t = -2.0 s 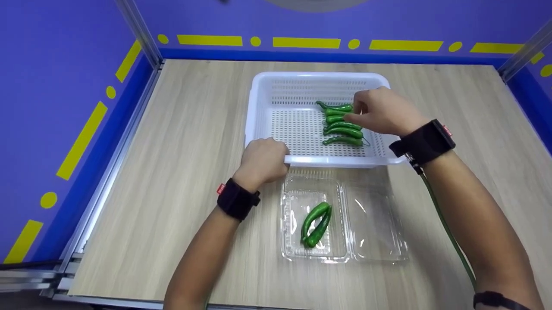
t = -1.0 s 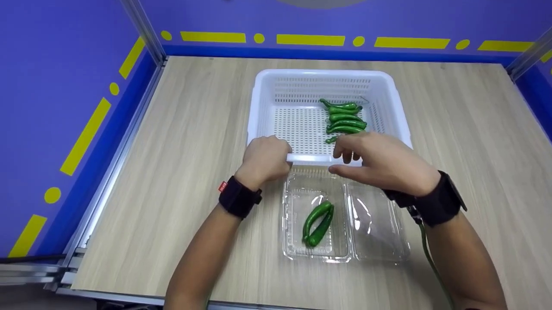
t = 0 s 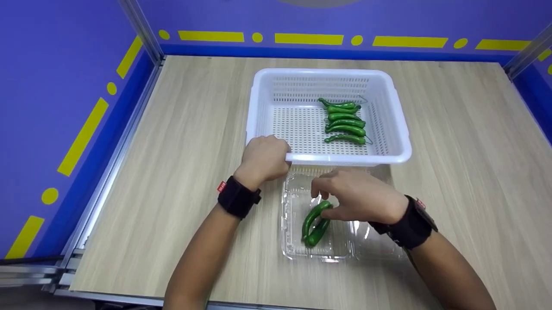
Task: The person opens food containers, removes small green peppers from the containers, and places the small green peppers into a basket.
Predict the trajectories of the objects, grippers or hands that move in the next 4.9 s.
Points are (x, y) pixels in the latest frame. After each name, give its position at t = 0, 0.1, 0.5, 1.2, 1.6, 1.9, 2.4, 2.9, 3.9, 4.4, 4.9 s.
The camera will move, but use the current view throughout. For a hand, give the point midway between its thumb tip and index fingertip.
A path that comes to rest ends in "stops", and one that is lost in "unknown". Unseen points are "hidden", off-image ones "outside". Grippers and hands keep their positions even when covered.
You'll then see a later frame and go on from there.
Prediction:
curved green pepper: (313, 214) (313, 214) (313, 214) (314, 214) (314, 216) (314, 216) (310, 215) (311, 212) (317, 194) (318, 174) (322, 164)
right hand: (323, 211) (321, 212) (320, 212) (322, 210) (323, 210) (322, 212) (320, 213) (320, 210) (324, 198) (327, 177) (331, 167)

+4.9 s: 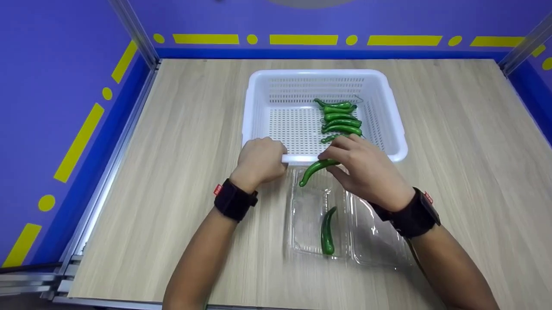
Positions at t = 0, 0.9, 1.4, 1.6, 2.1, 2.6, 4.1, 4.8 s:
curved green pepper: (318, 165) (326, 143) (334, 133) (338, 134) (344, 128) (344, 135) (348, 140) (346, 142)
right hand: (327, 168) (336, 146) (343, 139) (348, 139) (354, 132) (357, 138) (362, 138) (360, 144)

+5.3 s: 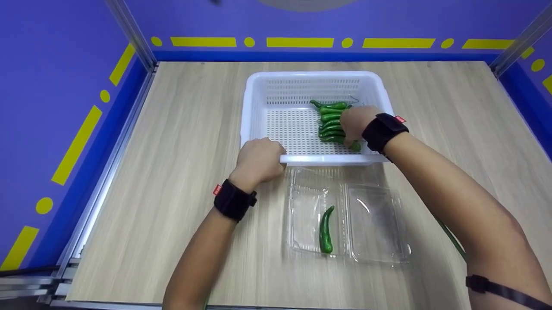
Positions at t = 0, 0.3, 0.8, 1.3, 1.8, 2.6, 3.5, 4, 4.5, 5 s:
right hand: (355, 143) (348, 133) (345, 122) (347, 124) (344, 128) (343, 136) (344, 150) (341, 164) (333, 190) (327, 207)

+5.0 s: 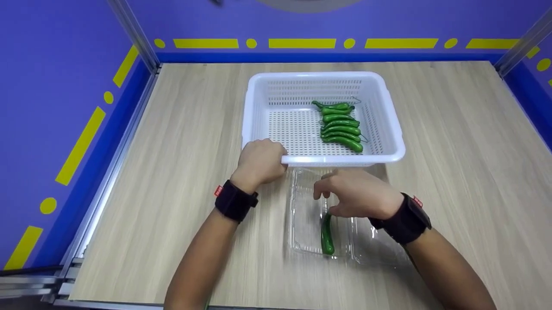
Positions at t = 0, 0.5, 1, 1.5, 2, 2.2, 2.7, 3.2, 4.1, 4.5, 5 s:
tapered green pepper: (326, 232) (326, 232) (326, 230) (319, 224) (317, 219) (313, 217) (312, 217) (315, 209) (325, 189) (326, 183) (326, 170)
right hand: (328, 208) (326, 209) (325, 209) (327, 213) (324, 220) (321, 222) (319, 222) (316, 215) (328, 198) (330, 191) (329, 175)

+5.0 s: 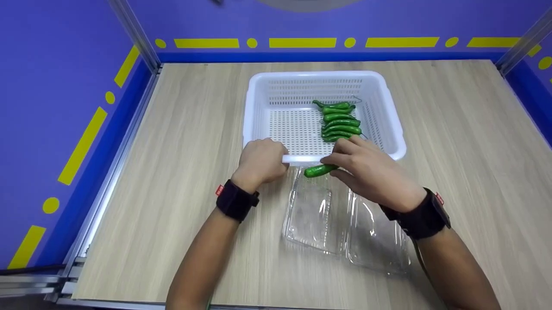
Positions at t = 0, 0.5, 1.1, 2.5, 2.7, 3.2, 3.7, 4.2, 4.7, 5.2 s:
tapered green pepper: (327, 169) (334, 149) (338, 140) (353, 139) (354, 141) (355, 145) (355, 146) (354, 148) (350, 148) (347, 147)
right hand: (330, 174) (336, 152) (342, 144) (357, 145) (357, 149) (361, 151) (363, 153) (366, 151) (363, 146) (361, 147)

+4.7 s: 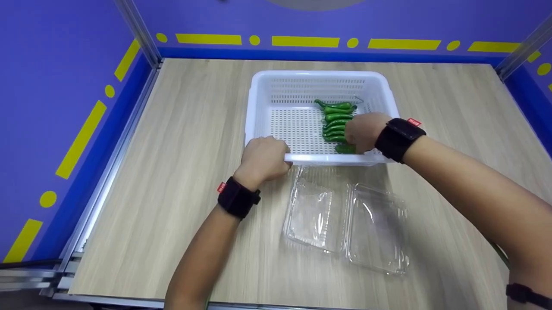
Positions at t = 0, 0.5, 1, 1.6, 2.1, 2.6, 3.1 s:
right hand: (365, 147) (362, 147) (358, 146) (357, 147) (353, 150) stops

